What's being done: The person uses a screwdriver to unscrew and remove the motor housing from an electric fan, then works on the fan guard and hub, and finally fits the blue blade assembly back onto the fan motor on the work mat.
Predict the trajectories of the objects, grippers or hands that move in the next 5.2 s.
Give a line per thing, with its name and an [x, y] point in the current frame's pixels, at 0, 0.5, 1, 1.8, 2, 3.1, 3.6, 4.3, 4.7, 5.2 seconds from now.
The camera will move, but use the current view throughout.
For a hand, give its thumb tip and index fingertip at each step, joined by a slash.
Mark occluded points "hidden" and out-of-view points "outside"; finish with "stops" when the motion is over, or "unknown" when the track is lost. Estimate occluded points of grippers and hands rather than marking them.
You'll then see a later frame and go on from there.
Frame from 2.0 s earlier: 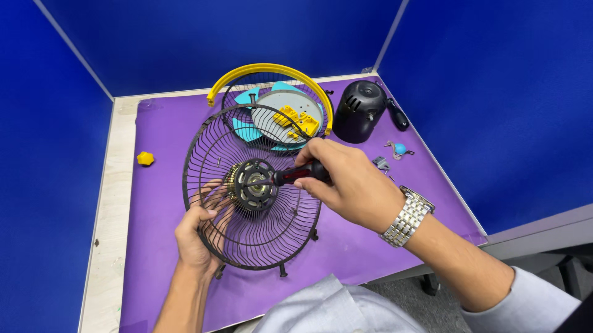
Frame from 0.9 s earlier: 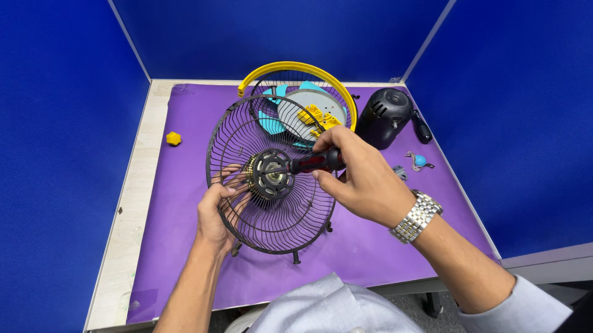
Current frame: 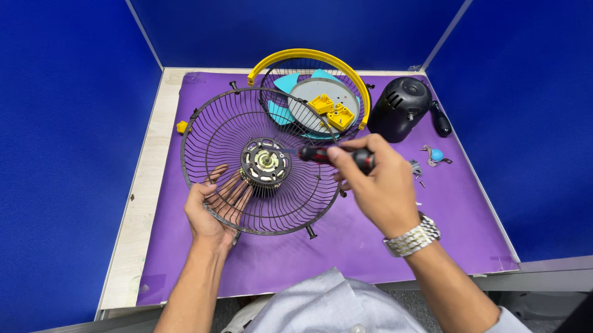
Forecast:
red and black screwdriver: [324, 155] [403, 187] [389, 185] [366, 180] stops
black wire fan guard with motor: [265, 162] [269, 170] [268, 172] [273, 175] [272, 175] [265, 175] stops
yellow plastic bracket: [321, 105] [321, 105] [321, 105] [321, 105] [321, 105] [321, 105] [321, 105] [288, 95] [314, 73] [349, 137]
yellow plastic bracket: [340, 117] [340, 117] [340, 117] [340, 117] [340, 117] [340, 117] [340, 117] [296, 104] [328, 89] [357, 146]
left hand: [209, 184]/[225, 166] [204, 189]/[228, 176] [208, 196]/[228, 184] [212, 191]/[227, 185] [212, 196]/[222, 191] [201, 190]/[206, 183] [194, 171]/[201, 172] [184, 177]/[200, 172] stops
right hand: [335, 154]/[343, 152] [431, 200]/[431, 203] [394, 204]/[410, 201] [349, 176]/[339, 178] [348, 168]/[338, 171] [356, 153]/[352, 157] [315, 115]/[324, 85] [306, 115]/[313, 100] [333, 92]/[348, 82] [349, 148]/[365, 141]

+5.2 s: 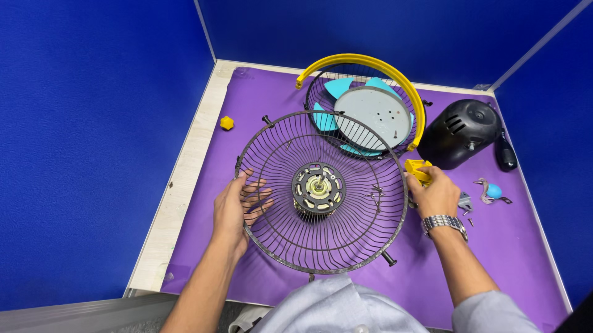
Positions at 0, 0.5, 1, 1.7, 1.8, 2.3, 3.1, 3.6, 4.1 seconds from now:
yellow plastic bracket: [423, 179] [423, 183] [427, 188] [412, 205] stops
round gray metal plate: [372, 118] [372, 118] [372, 118] [372, 118] [372, 118] [372, 118] [369, 119] [370, 111] [373, 93]
left hand: [241, 175]/[254, 173] [238, 175]/[251, 172] [239, 175]/[253, 173] [236, 175]/[250, 172] [238, 176]/[251, 173] [236, 177]/[251, 173] [238, 182]/[256, 183] [237, 184]/[257, 183] [237, 187]/[255, 184]
right hand: [406, 175]/[424, 171] [421, 166]/[431, 168] [420, 175]/[446, 156] [410, 141]/[416, 139] [398, 136]/[408, 132] [407, 145]/[417, 143] [376, 157]/[380, 150] [379, 140]/[384, 136] [387, 122]/[393, 119]

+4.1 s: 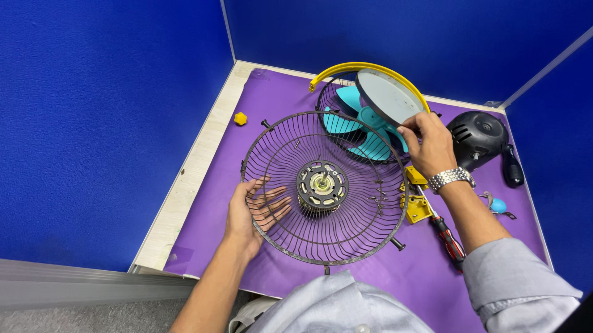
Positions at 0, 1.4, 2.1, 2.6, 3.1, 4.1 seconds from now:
black wire fan guard with motor: [322, 185] [325, 192] [325, 192] [325, 192] [323, 187] [324, 200]
round gray metal plate: [390, 99] [218, 137] [252, 167] [255, 169] [247, 162] [247, 162]
light blue fan blade: [372, 117] [372, 117] [372, 123] [390, 96] [357, 146] [330, 170]
left hand: [251, 181]/[267, 180] [205, 158]/[200, 147] [244, 186]/[252, 193] [226, 180]/[251, 199] [260, 177]/[260, 181] [307, 179]/[277, 148]
right hand: [400, 129]/[407, 127] [379, 159]/[388, 142] [386, 149]/[392, 149] [419, 113]/[416, 115] [409, 159]/[401, 155] [370, 202]/[365, 196]

